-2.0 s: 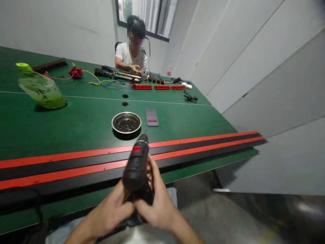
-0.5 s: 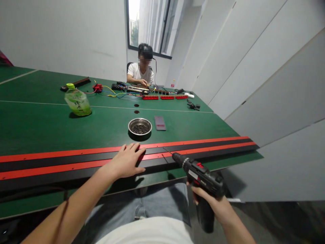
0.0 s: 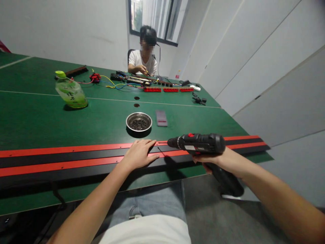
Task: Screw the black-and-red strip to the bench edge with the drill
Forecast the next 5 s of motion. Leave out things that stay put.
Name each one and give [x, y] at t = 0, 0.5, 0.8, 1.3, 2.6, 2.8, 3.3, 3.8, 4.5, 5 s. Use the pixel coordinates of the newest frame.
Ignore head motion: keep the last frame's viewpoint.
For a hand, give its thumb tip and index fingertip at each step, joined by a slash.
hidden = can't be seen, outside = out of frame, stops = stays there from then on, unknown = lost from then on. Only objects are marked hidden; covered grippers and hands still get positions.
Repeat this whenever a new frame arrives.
black-and-red cordless drill: [200, 144] [191, 138] [187, 130] [181, 124] [175, 120] [172, 116] [172, 117] [172, 116] [174, 118] [181, 122]
right hand: [193, 160]/[192, 157] [188, 153]/[190, 154] [186, 147]/[188, 145] [183, 142]/[183, 137] [176, 133]/[179, 127] [177, 127]/[183, 115] [183, 121]/[185, 114] [182, 123]/[183, 113] [185, 124]/[185, 115] [187, 128]/[190, 119]

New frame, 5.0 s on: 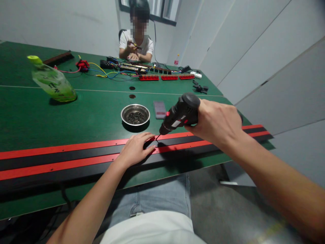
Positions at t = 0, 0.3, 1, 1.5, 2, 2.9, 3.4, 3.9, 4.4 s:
black-and-red cordless drill: [182, 113] [192, 116] [187, 132] [181, 133] [183, 132] [180, 128] stops
small black screw: [155, 140] [151, 139] [146, 136] [143, 136] [141, 134] [134, 125] stops
left hand: [156, 145]/[157, 137] [151, 140]/[154, 139] [148, 135]/[144, 138] [145, 136]/[144, 134] [143, 134]/[141, 134] [136, 127]/[134, 126] stops
right hand: [190, 120]/[192, 110] [190, 127]/[196, 120] [179, 142]/[182, 141] [176, 143]/[179, 142] [183, 140]/[184, 143] [184, 140]/[178, 146] [185, 144]/[175, 144] stops

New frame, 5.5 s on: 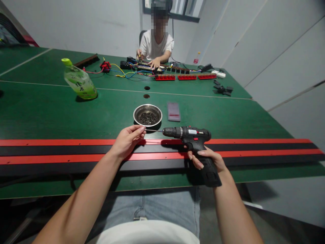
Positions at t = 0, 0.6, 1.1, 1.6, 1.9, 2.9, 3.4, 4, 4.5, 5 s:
black-and-red cordless drill: [194, 135] [194, 134] [194, 135] [194, 134] [194, 134] [221, 124] [199, 115] [188, 110] stops
small black screw: [145, 128] [145, 129] [146, 129] [146, 129] [146, 130] [164, 138] [168, 142] stops
left hand: [147, 129]/[145, 129] [148, 129]/[145, 131] [147, 129]/[146, 130] [147, 129]/[146, 132] [148, 130]/[146, 131] [165, 141]/[164, 141] [168, 144]/[167, 145] [160, 142]/[166, 142] stops
right hand: [198, 152]/[189, 149] [199, 152]/[188, 149] [199, 152]/[188, 148] [199, 152]/[188, 149] [199, 152]/[188, 149] [232, 148]/[226, 149] [209, 133]/[210, 125] [194, 121]/[202, 107] [191, 117]/[197, 106] [193, 117]/[198, 108]

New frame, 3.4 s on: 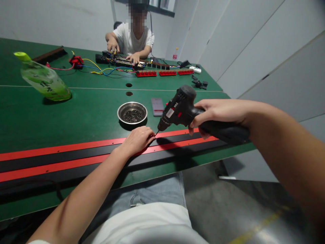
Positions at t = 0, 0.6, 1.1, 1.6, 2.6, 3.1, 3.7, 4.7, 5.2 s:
black-and-red cordless drill: [179, 108] [170, 104] [169, 103] [169, 103] [169, 112] [163, 108] [166, 107] [183, 120] [193, 128]
left hand: [155, 138]/[155, 139] [148, 137]/[154, 136] stops
right hand: [187, 122]/[189, 115] [175, 113]/[181, 100] [172, 110]/[177, 100] [174, 110]/[178, 102] [175, 123]/[176, 115] [171, 115]/[172, 94] [176, 114]/[177, 99] unknown

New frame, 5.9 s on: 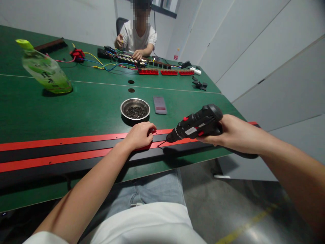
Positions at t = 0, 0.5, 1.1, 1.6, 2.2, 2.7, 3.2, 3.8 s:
black-and-red cordless drill: [199, 123] [193, 123] [191, 125] [182, 114] [183, 115] [181, 117] [185, 117] [194, 119]
left hand: [151, 134]/[157, 132] [150, 134]/[156, 133] [151, 134]/[156, 133] [151, 133]/[156, 132] [151, 133]/[156, 132] [150, 133]/[155, 133] [155, 144]/[158, 144] [159, 145]/[157, 145]
right hand: [200, 140]/[200, 135] [194, 140]/[194, 132] [190, 145]/[187, 135] [181, 129]/[190, 115] [185, 128]/[195, 113] [187, 127]/[194, 111] [190, 130]/[197, 115] [197, 132]/[205, 114]

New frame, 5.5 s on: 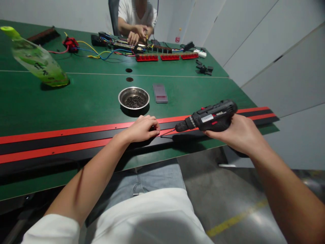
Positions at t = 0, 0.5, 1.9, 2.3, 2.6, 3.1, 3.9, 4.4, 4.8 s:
black-and-red cordless drill: hidden [205, 112] [182, 100] [193, 97] [213, 89] [187, 107] [179, 111] stops
small black screw: [160, 136] [160, 136] [160, 136] [159, 133] [159, 123] [142, 106] [135, 108] stops
left hand: [160, 132]/[158, 134] [157, 132]/[160, 135] [156, 135]/[158, 136] [160, 134]/[157, 134] [160, 125]/[158, 126] [144, 108]/[141, 108] [135, 108]/[135, 108] stops

